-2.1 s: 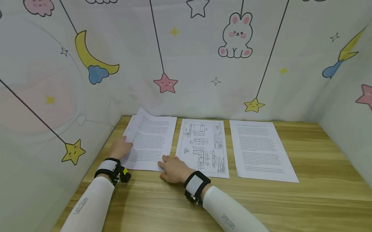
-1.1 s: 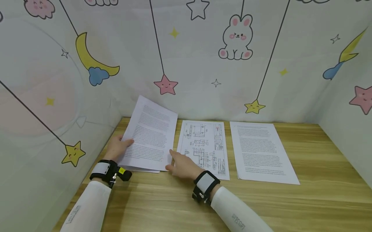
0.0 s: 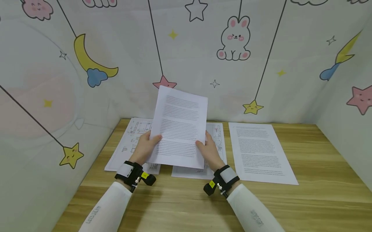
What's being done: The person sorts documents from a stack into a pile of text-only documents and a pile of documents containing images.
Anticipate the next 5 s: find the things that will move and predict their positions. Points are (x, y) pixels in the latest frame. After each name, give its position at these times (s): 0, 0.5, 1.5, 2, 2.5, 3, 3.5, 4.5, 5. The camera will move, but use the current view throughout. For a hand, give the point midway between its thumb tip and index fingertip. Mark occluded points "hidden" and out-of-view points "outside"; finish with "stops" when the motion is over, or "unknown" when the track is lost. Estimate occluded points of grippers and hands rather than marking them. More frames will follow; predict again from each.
text-only sheet: (180, 128) (192, 131) (221, 134) (233, 136) (246, 142) (256, 143) (259, 145) (259, 148) (259, 150)
left hand: (158, 132) (171, 134) (198, 142) (208, 146) (217, 148) (226, 150) (231, 159) (234, 157) (232, 161)
right hand: (197, 134) (210, 137) (240, 139) (252, 142) (268, 145) (276, 147) (280, 148) (280, 152) (277, 154)

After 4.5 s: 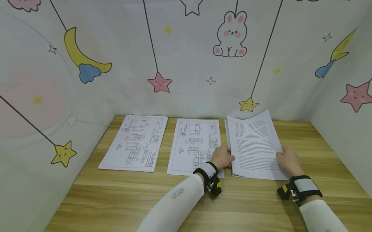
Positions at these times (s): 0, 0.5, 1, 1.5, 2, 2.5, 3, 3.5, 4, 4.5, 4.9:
left hand: (230, 154) (228, 158) (227, 156) (223, 147) (202, 135) (178, 132) (157, 132) (143, 138) (145, 144) (147, 148) (147, 151)
right hand: (276, 149) (272, 151) (272, 159) (261, 152) (238, 144) (225, 137) (208, 137) (196, 141) (186, 145) (177, 149) (169, 155)

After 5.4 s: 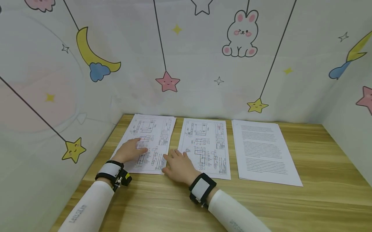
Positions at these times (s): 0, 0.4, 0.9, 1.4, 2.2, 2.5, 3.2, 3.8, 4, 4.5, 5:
technical drawing sheet: (146, 144) (146, 143) (146, 143) (146, 143) (146, 143) (146, 143) (146, 143) (146, 143) (146, 142) (146, 136) (146, 136)
left hand: (142, 143) (134, 145) (130, 145) (131, 146) (130, 147) (128, 148) (126, 146) (125, 141) (123, 140) (120, 136) (121, 136)

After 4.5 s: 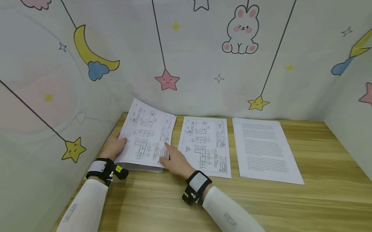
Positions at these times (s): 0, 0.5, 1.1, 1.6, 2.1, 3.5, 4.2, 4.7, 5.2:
technical drawing sheet: (146, 135) (146, 135) (146, 136) (146, 139) (145, 142) (150, 145) (147, 136) (151, 127) (173, 128)
left hand: (120, 135) (121, 135) (122, 137) (120, 136) (119, 137) (125, 135) (126, 135) (130, 127) (152, 126)
right hand: (160, 149) (163, 145) (162, 146) (163, 145) (161, 144) (170, 146) (173, 138) (182, 128) (190, 126)

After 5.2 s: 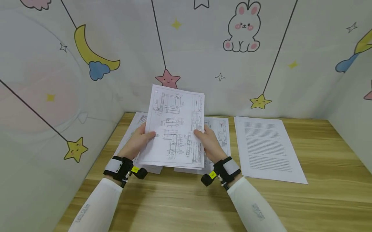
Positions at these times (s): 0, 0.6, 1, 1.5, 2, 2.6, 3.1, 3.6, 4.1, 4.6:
technical drawing sheet: (174, 128) (197, 132) (203, 138) (204, 143) (204, 144) stops
left hand: (153, 126) (177, 130) (182, 134) (185, 140) (184, 143) (184, 146) (184, 148) (174, 141) (156, 132) (140, 130)
right hand: (191, 126) (213, 129) (218, 135) (220, 139) (222, 140) (223, 141) (222, 148) (214, 143) (196, 144) (179, 146)

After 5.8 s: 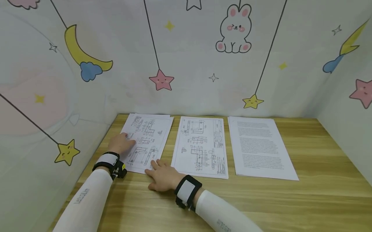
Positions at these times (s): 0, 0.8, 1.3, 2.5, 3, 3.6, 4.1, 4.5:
technical drawing sheet: (142, 142) (143, 142) (141, 143) (148, 127) (166, 123) (188, 126) (196, 130) (199, 134)
left hand: (128, 138) (124, 138) (122, 142) (124, 129) (142, 127) (164, 128) (172, 132) (174, 135)

